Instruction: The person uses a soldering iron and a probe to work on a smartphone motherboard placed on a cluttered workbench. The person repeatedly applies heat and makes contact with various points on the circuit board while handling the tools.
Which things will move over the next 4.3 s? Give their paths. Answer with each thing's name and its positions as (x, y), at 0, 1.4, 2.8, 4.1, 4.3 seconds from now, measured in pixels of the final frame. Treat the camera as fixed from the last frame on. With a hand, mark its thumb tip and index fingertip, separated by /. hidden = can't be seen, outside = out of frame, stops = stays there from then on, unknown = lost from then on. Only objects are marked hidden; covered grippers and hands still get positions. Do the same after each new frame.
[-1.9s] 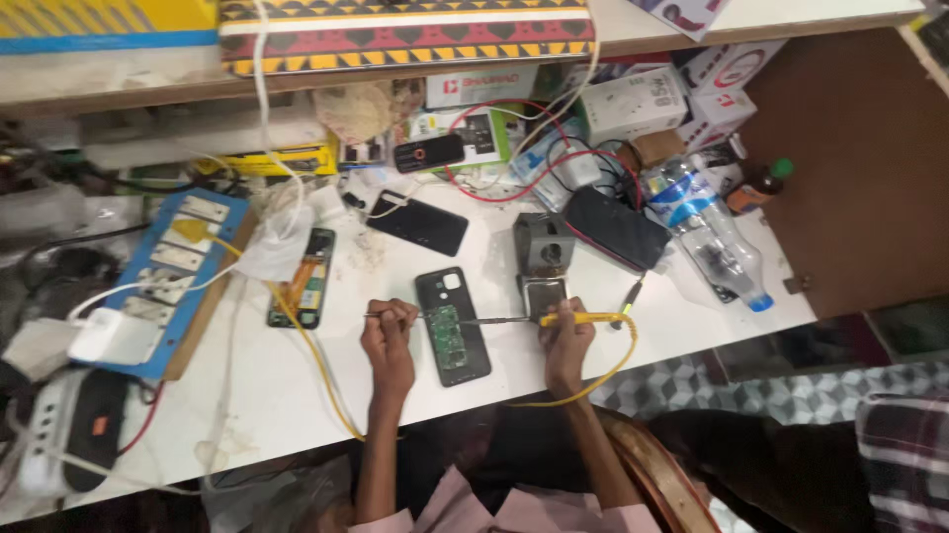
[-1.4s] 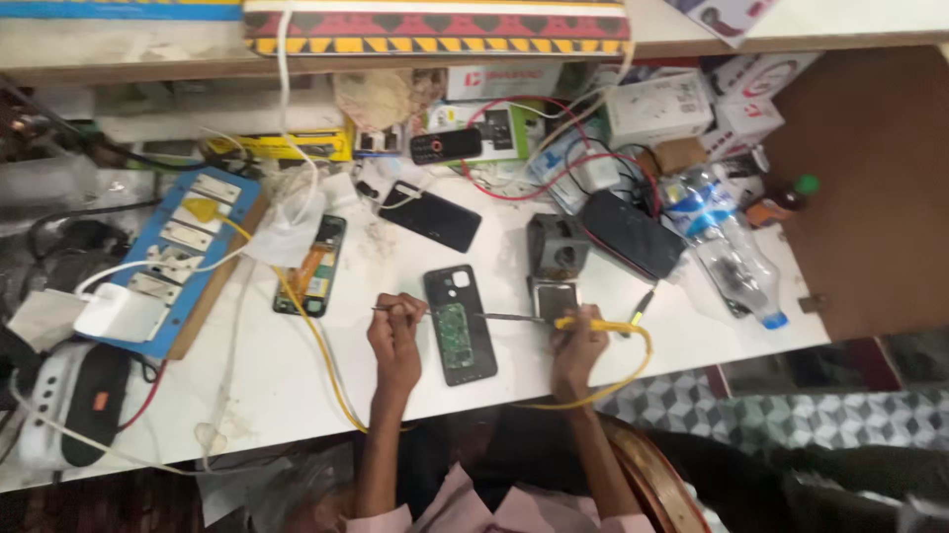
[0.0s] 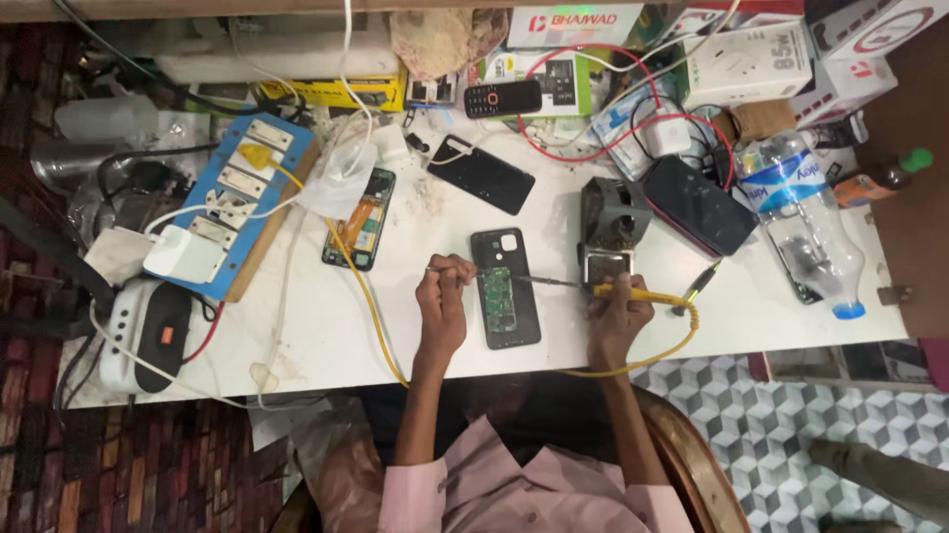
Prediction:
yellow soldering iron: (596, 289) (602, 287) (625, 275) (746, 337) (820, 380)
right hand: (626, 273)/(609, 287) (631, 273)/(613, 283) (663, 283)/(641, 274) (785, 357)/(755, 336) (838, 425)/(827, 391)

